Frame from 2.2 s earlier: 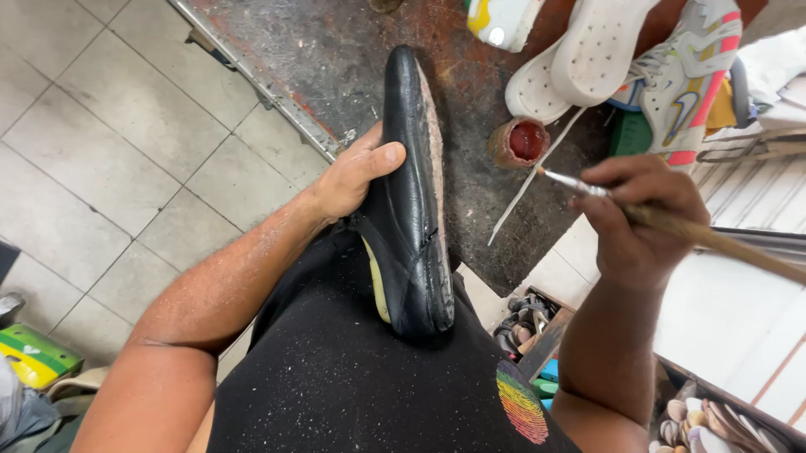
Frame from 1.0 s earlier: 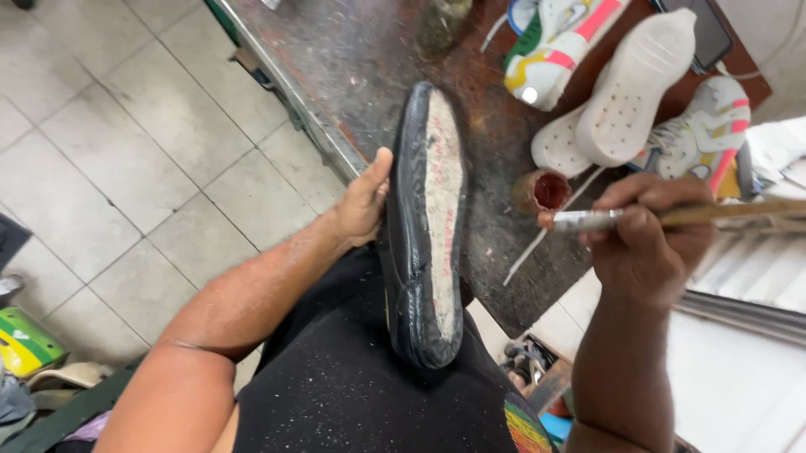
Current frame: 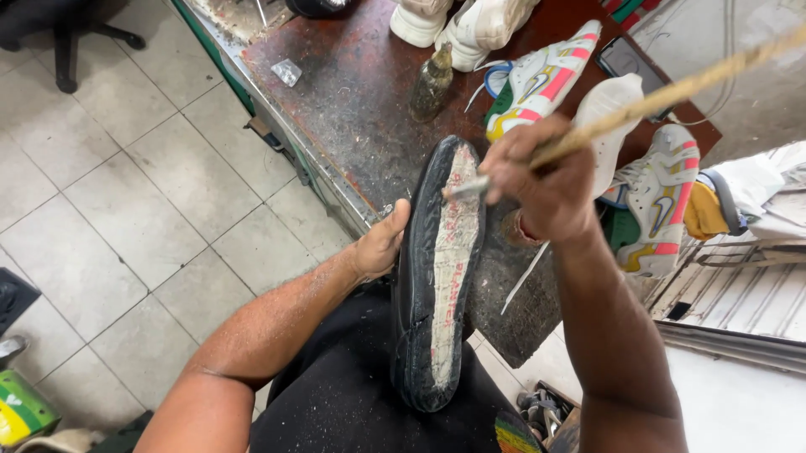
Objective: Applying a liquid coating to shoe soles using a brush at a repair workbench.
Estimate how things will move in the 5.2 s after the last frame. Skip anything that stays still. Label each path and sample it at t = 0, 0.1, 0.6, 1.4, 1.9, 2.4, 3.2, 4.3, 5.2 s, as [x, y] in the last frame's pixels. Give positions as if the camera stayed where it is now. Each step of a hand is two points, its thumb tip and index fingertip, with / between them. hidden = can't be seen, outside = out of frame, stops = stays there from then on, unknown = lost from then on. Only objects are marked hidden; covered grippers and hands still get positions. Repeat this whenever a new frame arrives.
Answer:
black leather shoe with pale stripped sole: [440, 274] [442, 273] [434, 273] [431, 271] [427, 269] [401, 241] [353, 133] [321, 204] [338, 223]
long wooden-handled brush: [623, 116] [628, 101] [604, 139] [624, 100] [625, 127] [591, 166] [688, 230] [588, 276] [563, 306]
left hand: [407, 194]/[451, 217] [408, 198]/[455, 222] [398, 202]/[445, 223] [397, 202]/[443, 218] [393, 199]/[438, 217] [384, 185]/[422, 200] [326, 172]/[361, 93] [277, 265]/[303, 162] [311, 254]/[327, 194]
right hand: [490, 164]/[518, 157] [523, 118]/[545, 117] [468, 223]/[490, 209] [477, 181]/[505, 173] [496, 165]/[523, 162] [445, 205]/[464, 197] [550, 215]/[560, 220] [497, 230]/[522, 240] [476, 248]/[484, 271]

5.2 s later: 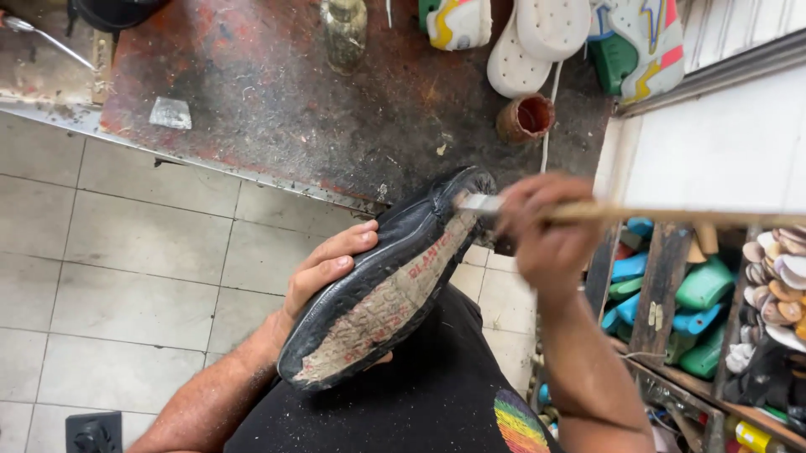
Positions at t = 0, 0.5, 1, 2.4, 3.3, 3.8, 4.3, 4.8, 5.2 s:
black leather shoe with pale stripped sole: [384, 279] [384, 282] [381, 277] [382, 299] [399, 299] [394, 298] [361, 249] [289, 210] [367, 247]
long wooden-handled brush: [636, 213] [651, 170] [661, 217] [603, 220] [592, 263] [685, 209] [708, 39] [713, 80] [543, 193]
left hand: [382, 326]/[353, 260] [386, 348]/[346, 262] [401, 343]/[344, 253] [373, 338]/[349, 276] [375, 337]/[369, 285] [383, 342]/[363, 273] [379, 320]/[320, 197] [192, 153]/[248, 118] [305, 146]/[387, 180]
right hand: [513, 198]/[532, 213] [538, 152]/[563, 156] [532, 184]/[561, 196] [520, 214]/[542, 213] [483, 238]/[519, 253] [590, 165]/[618, 181] [531, 105]/[543, 99] [595, 78]/[608, 87] [464, 213]/[485, 189]

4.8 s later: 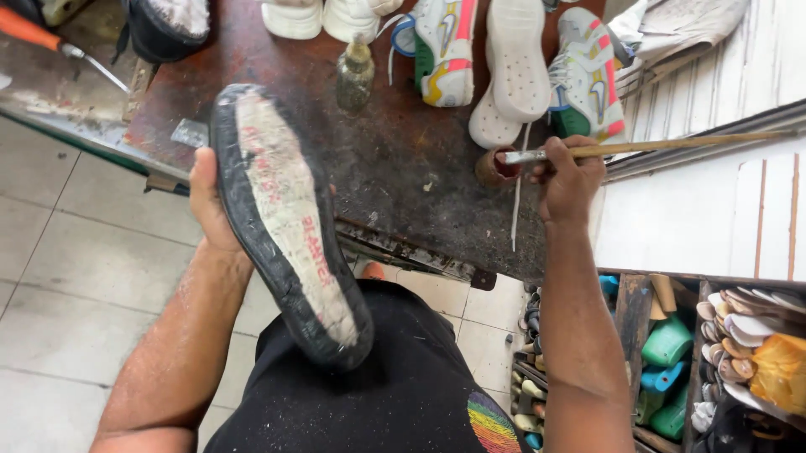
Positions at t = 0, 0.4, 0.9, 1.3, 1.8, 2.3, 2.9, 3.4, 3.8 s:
black leather shoe with pale stripped sole: [287, 224] [357, 258] [355, 285] [347, 292] [329, 304] [284, 334] [286, 396] outside outside
long wooden-handled brush: [642, 146] [505, 200] [482, 188] [491, 142] [407, 207] [330, 289] [412, 330] [493, 309] [483, 352]
left hand: [211, 164]/[262, 142] [313, 165]/[379, 201] [328, 183]/[365, 240] [317, 191]/[373, 235] [295, 201]/[347, 253] [233, 238]/[309, 262] [240, 299]/[283, 337] [307, 388]/[360, 386] outside/[228, 420]
right hand: [553, 139]/[564, 146] [444, 218]/[462, 197] [397, 217]/[408, 221] [412, 135]/[427, 150] [340, 229]/[360, 226] [279, 308]/[290, 316] [319, 344]/[355, 344] [372, 331]/[393, 339] [378, 398]/[383, 386]

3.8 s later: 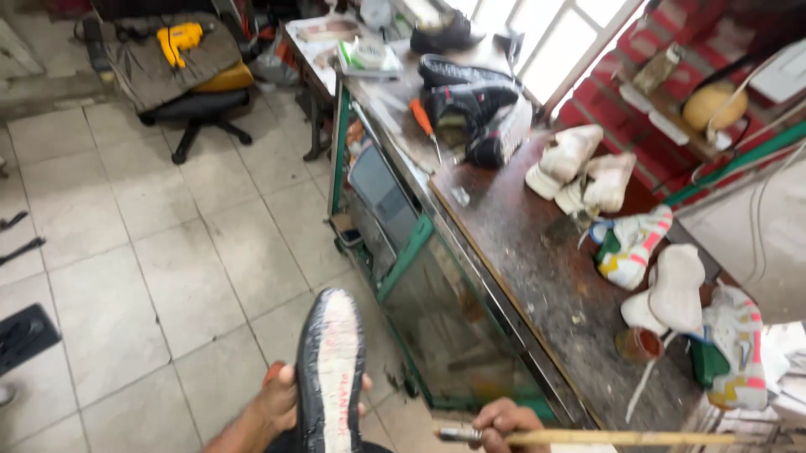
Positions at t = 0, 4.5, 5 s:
black leather shoe with stained stripped sole: [443, 35] [414, 159] [450, 219]
long wooden-handled brush: [611, 438] [624, 448] [778, 436]
left hand: [287, 367]/[359, 361] [404, 113]/[408, 130] [435, 165]/[447, 180]
right hand: [486, 427]/[496, 420] [581, 377]/[589, 387] [681, 359]/[693, 365]

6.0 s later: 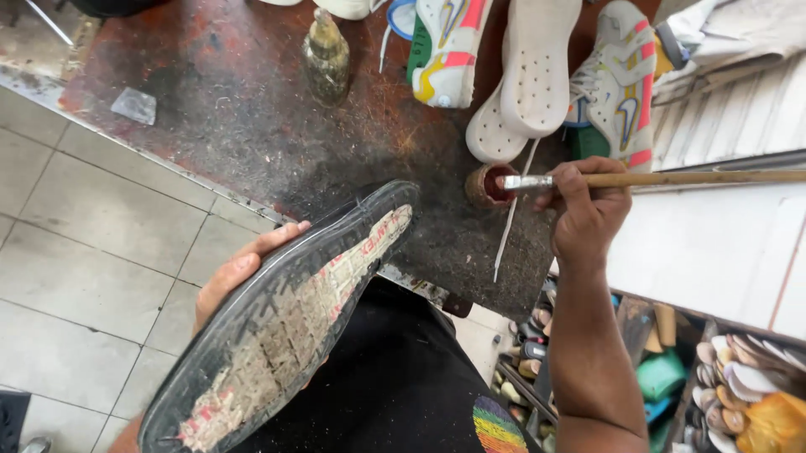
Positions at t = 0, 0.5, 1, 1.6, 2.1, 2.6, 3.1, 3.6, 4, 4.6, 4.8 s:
black leather shoe with stained stripped sole: [283, 321] [303, 285] [307, 260] [307, 261] [304, 262] [299, 262] [302, 266] [312, 262] [311, 257] [304, 259] [305, 262]
long wooden-handled brush: [655, 179] [622, 261] [526, 286] [555, 249] [513, 267] [488, 357] [537, 264] [557, 207] [511, 253] [483, 354] [525, 241]
left hand: [289, 337]/[263, 256] [274, 325]/[293, 308] [267, 309]/[276, 308] [273, 307]/[279, 313] [267, 310]/[281, 310] stops
right hand: [564, 167]/[575, 169] [605, 255]/[605, 242] [408, 250]/[427, 245] [436, 203]/[456, 205] [402, 249]/[423, 249] [369, 301]/[385, 307] [428, 212]/[448, 224] [453, 191]/[470, 188] [403, 239]/[427, 244] [362, 300]/[387, 309] [426, 212]/[452, 225]

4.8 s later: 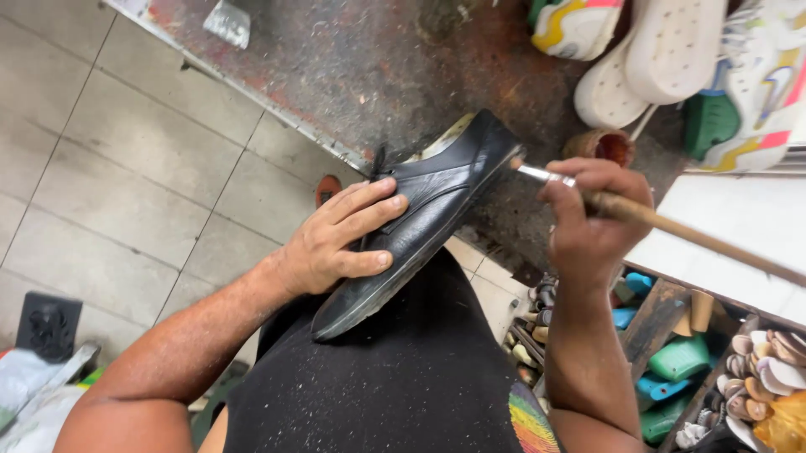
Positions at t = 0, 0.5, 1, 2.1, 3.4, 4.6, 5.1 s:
black leather shoe with stained stripped sole: [419, 220] [428, 221] [430, 219] [452, 166] [450, 177] [441, 178] [433, 178]
long wooden-handled brush: [661, 223] [683, 218] [700, 208] [803, 165] [648, 292] [601, 343] [539, 358]
left hand: [375, 267]/[398, 269] [379, 262]/[404, 275] [379, 257]/[406, 272] [403, 205]/[439, 205] [409, 184]/[438, 155] [403, 190]/[433, 160] [397, 198]/[428, 162]
right hand: [542, 177]/[571, 195] [540, 189]/[561, 189] [561, 157]/[578, 160] [664, 143]/[679, 145] [522, 212]/[546, 218] [462, 258]/[490, 262] [419, 299]/[452, 296]

